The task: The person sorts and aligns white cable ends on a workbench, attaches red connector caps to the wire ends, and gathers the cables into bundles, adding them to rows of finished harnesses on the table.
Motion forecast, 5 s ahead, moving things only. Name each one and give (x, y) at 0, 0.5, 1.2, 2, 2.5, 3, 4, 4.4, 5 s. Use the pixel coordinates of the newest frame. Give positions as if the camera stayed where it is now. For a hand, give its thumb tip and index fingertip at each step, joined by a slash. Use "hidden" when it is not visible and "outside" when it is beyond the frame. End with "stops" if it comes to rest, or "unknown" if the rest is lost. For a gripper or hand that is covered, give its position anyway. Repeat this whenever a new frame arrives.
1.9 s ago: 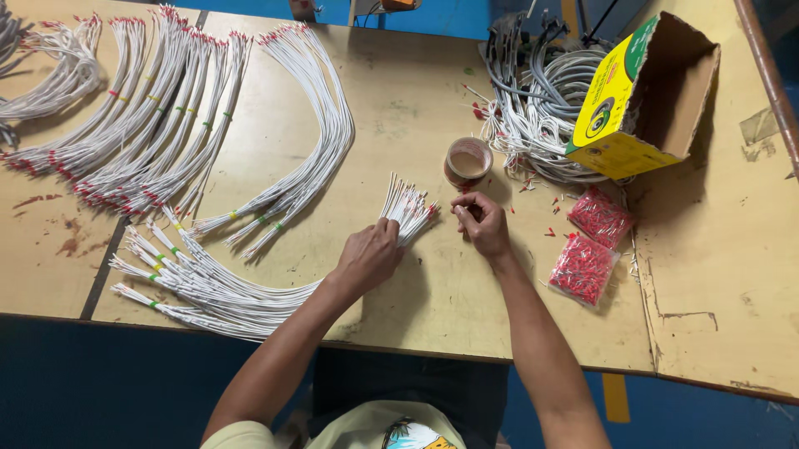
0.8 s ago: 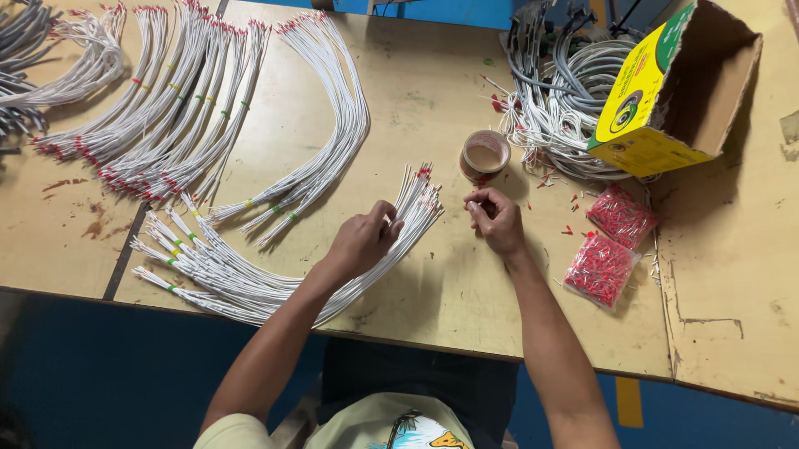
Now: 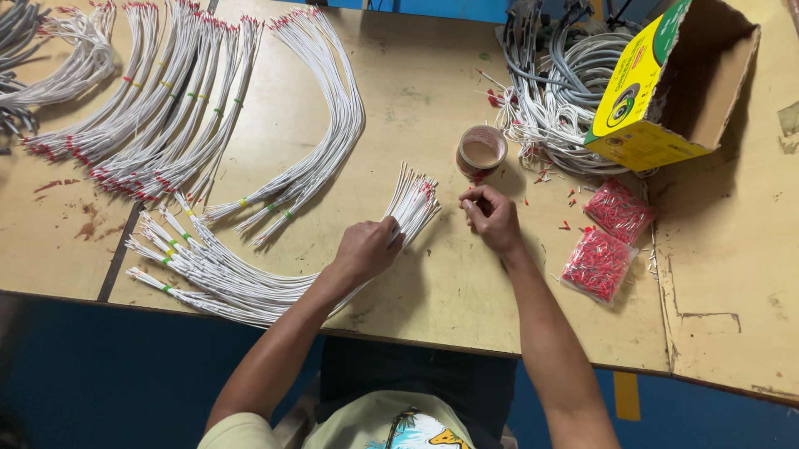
white cable bundle with red tips and green band: (307, 284) (306, 283) (342, 262) (175, 147) (319, 130) (398, 121) (378, 134) stops
left hand: (403, 236)/(391, 233) (401, 235)/(391, 229) (363, 223)/(366, 227) (71, 20)/(105, 40) unknown
right hand: (464, 204)/(462, 200) (444, 222)/(444, 187) (461, 208)/(465, 180) (468, 204)/(468, 182) (465, 207)/(465, 185) (463, 218)/(460, 196) (463, 246)/(462, 228) (463, 241)/(460, 224) (471, 214)/(467, 202)

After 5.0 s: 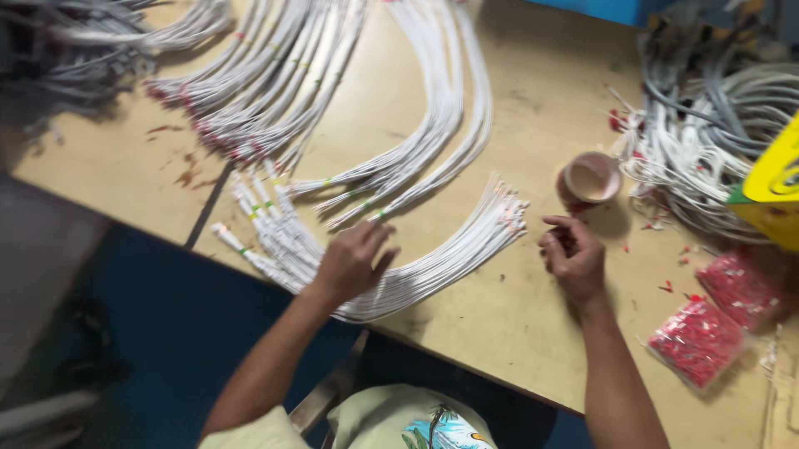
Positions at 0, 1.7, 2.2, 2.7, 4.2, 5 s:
white cable bundle with bare tips and green band: (356, 316) hidden hidden hidden (360, 336) (441, 346)
right hand: (546, 237)/(544, 223) (493, 230)/(494, 220) (499, 232)/(499, 223) (502, 231)/(499, 223) (558, 233)/(553, 226) (537, 229)/(524, 232)

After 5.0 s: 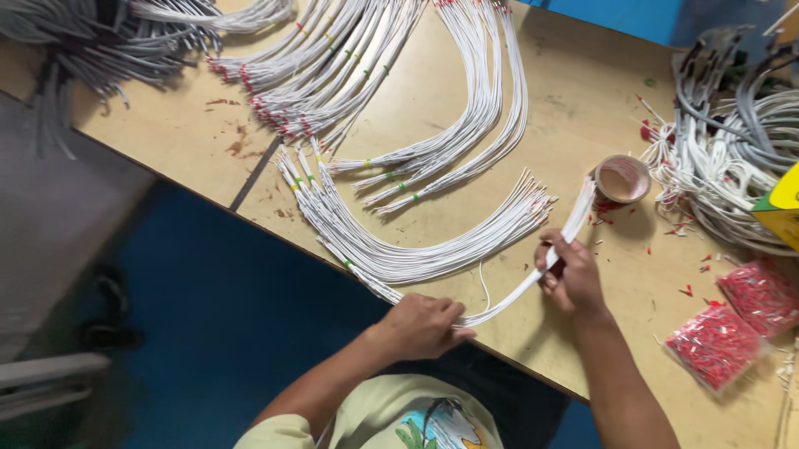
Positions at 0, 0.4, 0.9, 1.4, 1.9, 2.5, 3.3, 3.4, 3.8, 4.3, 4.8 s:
white cable bundle with bare tips and green band: (462, 323) (441, 303) (426, 315) (432, 315) (417, 320) (409, 317) (439, 295) (439, 296) (399, 309) (394, 317) (391, 320)
left hand: (466, 329)/(449, 318) (427, 301)/(401, 297) (421, 320)/(398, 297) (478, 297)/(469, 291) (478, 300)/(468, 301) (497, 320)/(493, 296) (499, 301)/(477, 297) (500, 302)/(484, 294) (545, 289)/(543, 282) (556, 256)/(554, 274) (538, 257)/(533, 270)
right hand: (557, 235)/(544, 237) (575, 231)/(562, 244) (546, 245)/(538, 260) (540, 251)/(534, 265) (523, 269)/(515, 284) (552, 250)/(545, 252) (615, 255)/(644, 228) (611, 255)/(639, 229) (578, 265)/(594, 235) (592, 248)/(580, 238) (547, 250)/(543, 257)

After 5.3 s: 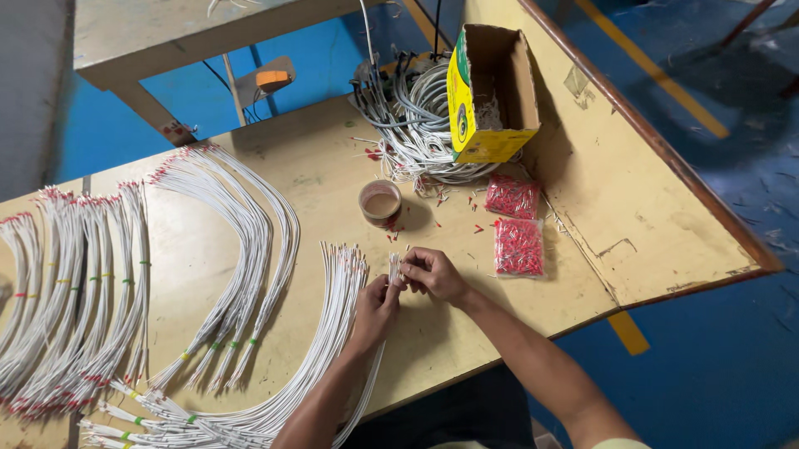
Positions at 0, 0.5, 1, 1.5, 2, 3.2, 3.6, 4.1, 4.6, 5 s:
white cable bundle with bare tips and green band: (347, 430) (349, 442) (349, 446) (363, 428) (368, 397) (368, 388) (370, 395) (365, 432) (372, 389) (373, 386)
left hand: (401, 278)/(405, 291) (410, 287)/(411, 294) (411, 291)/(415, 301) (406, 290)/(413, 301) (400, 293)/(407, 304) (397, 291)/(402, 300) (398, 292)/(404, 300) (413, 284)/(418, 293) (396, 291)/(403, 299) (398, 290)/(398, 301)
right hand: (402, 267)/(404, 272) (418, 264)/(420, 270) (438, 250)/(435, 255) (412, 269)/(409, 273) (397, 274)/(399, 279) (395, 274)/(396, 278) (401, 276)/(400, 279) (421, 266)/(419, 273) (400, 277)/(399, 278) (400, 276)/(401, 278)

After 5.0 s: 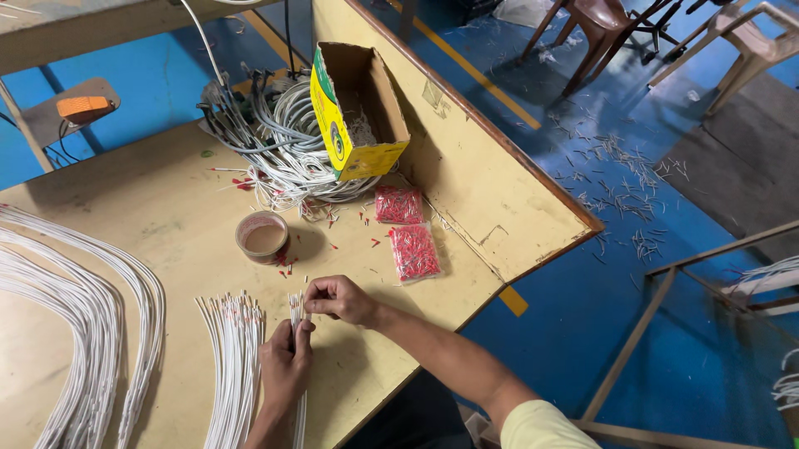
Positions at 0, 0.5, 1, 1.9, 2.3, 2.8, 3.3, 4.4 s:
white cable bundle with bare tips and green band: (300, 435) (296, 440) outside outside outside outside outside outside
left hand: (306, 322)/(308, 334) (304, 325)/(310, 331) (320, 314)/(325, 323) (323, 316)/(327, 325) (323, 313)/(333, 325) (326, 313)/(329, 325) (324, 308)/(327, 321) (310, 325)/(320, 335)
right hand: (305, 307)/(306, 309) (315, 281)/(319, 285) (333, 273)/(328, 282) (341, 262)/(341, 266) (326, 285)/(321, 293) (325, 287)/(329, 292) (322, 280)/(326, 288) (326, 276)/(326, 277)

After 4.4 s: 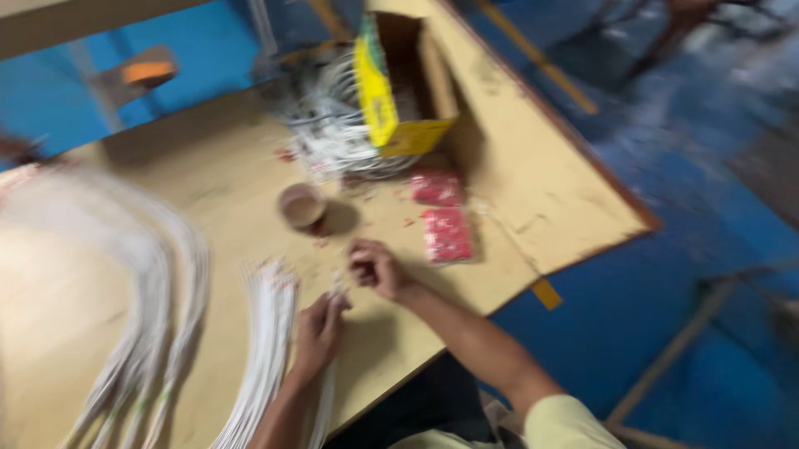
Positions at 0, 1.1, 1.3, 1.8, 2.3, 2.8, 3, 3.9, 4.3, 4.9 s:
white cable bundle with bare tips and green band: (321, 424) (336, 432) (339, 442) outside outside outside outside (339, 421) (335, 422) (340, 427)
left hand: (339, 298)/(348, 308) (363, 283)/(371, 294) (373, 275)/(380, 287) (383, 278)/(389, 290) (374, 284)/(383, 301) (374, 285)/(381, 304) (376, 288)/(382, 305) (356, 297)/(370, 311) (351, 294)/(361, 311) (373, 279)/(379, 293)
right hand: (358, 252)/(357, 253) (360, 260)/(365, 264) (372, 252)/(374, 256) (392, 205)/(397, 216) (384, 240)/(376, 252) (368, 259)/(372, 268) (380, 236)/(381, 245) (356, 275)/(359, 278) (380, 234)/(380, 240) (437, 43)/(430, 66)

